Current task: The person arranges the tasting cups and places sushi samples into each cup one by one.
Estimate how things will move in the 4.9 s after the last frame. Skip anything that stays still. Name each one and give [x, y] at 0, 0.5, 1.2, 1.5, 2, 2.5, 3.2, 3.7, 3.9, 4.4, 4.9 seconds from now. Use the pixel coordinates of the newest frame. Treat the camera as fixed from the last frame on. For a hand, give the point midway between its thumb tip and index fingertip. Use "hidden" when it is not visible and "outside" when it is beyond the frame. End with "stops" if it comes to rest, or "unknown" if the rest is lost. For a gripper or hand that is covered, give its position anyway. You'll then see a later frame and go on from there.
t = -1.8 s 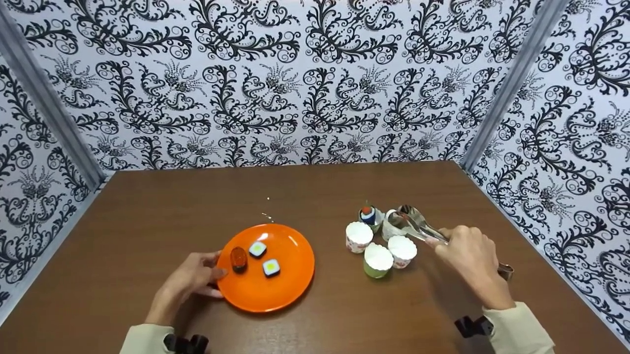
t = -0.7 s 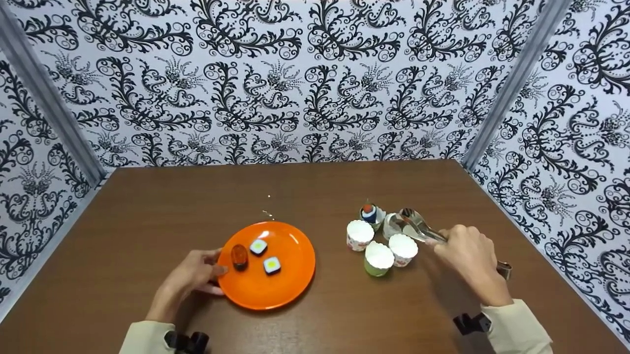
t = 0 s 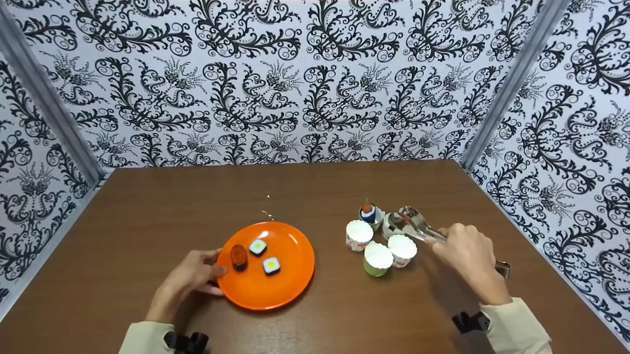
metal tongs: [436, 236] [435, 236] [423, 238] [411, 240] [401, 243] [386, 246] [358, 259] [343, 262] [337, 264] [326, 267] [320, 267]
right hand: [436, 246] [433, 244] [416, 240] [408, 246] [398, 245] [382, 247] [358, 260] [343, 269] [337, 270] [327, 275] [322, 274]

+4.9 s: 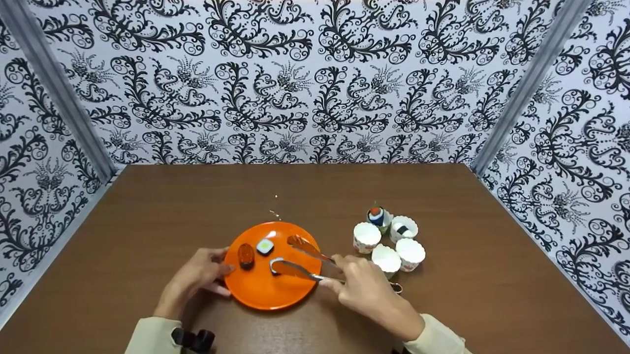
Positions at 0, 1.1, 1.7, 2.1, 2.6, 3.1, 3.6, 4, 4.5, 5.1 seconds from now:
metal tongs: [327, 268] [319, 277] [319, 277] [319, 278] [319, 278] [319, 278] [321, 277] [326, 275] [336, 271] [357, 268]
sushi roll with yellow center: [277, 265] [277, 265] [277, 265] [277, 265] [277, 263] [276, 264] [278, 263] [283, 259] [291, 253] [311, 245]
right hand: [329, 275] [320, 283] [322, 286] [322, 286] [321, 286] [321, 286] [325, 286] [328, 282] [337, 278] [356, 275]

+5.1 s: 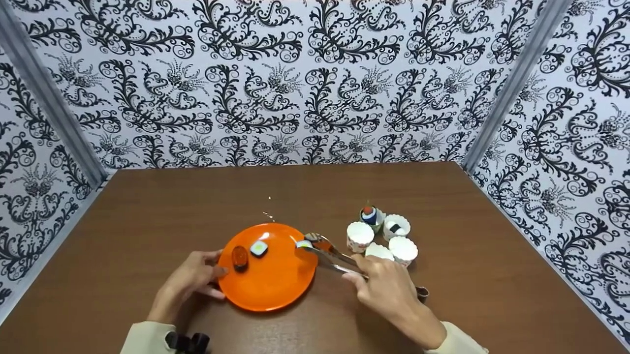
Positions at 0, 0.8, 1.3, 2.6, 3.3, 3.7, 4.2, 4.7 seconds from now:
metal tongs: [350, 266] [374, 259] [399, 253] [437, 253] [456, 257] [456, 258] [454, 259] [451, 260]
sushi roll with yellow center: [304, 245] [325, 240] [348, 232] [384, 230] [400, 238] [400, 240] stops
right hand: [350, 274] [370, 262] [396, 255] [432, 254] [448, 259] [450, 259] [448, 263] [447, 266]

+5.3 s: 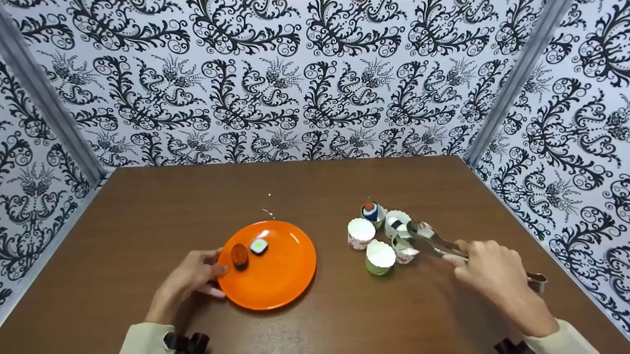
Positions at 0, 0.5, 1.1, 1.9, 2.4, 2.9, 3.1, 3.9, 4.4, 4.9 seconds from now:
metal tongs: [461, 254] [457, 252] [440, 249] [413, 244] [398, 249] [383, 247] [377, 247] [355, 249] [340, 250] [331, 251]
right hand: [454, 259] [451, 253] [434, 249] [408, 248] [392, 250] [378, 250] [373, 251] [351, 252] [336, 254] [328, 254]

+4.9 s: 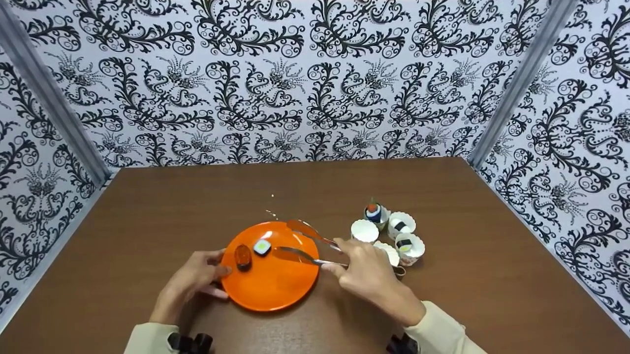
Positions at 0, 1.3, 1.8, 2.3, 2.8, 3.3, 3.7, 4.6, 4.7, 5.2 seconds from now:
metal tongs: [334, 253] [308, 253] [305, 254] [303, 257] [303, 258] [303, 258] [303, 258] [306, 256] stops
right hand: [331, 256] [306, 256] [304, 263] [303, 265] [302, 267] [305, 270] [303, 268] [304, 265] [304, 266] [310, 265]

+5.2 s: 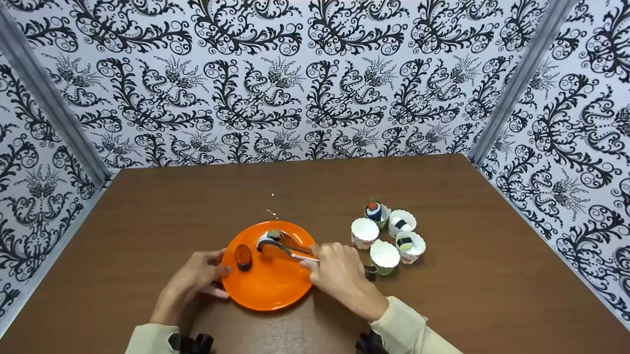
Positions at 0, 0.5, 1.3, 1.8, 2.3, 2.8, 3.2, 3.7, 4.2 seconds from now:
metal tongs: [310, 255] [316, 253] [336, 251] [346, 249] [363, 248] [379, 247] [397, 244] [411, 244] [426, 250]
sushi roll with green center: [265, 241] [269, 238] [286, 233] [294, 230] [308, 229] [324, 228] [341, 223] [354, 225] [365, 232]
right hand: [310, 264] [318, 260] [333, 258] [342, 254] [358, 254] [374, 252] [390, 244] [403, 245] [417, 250]

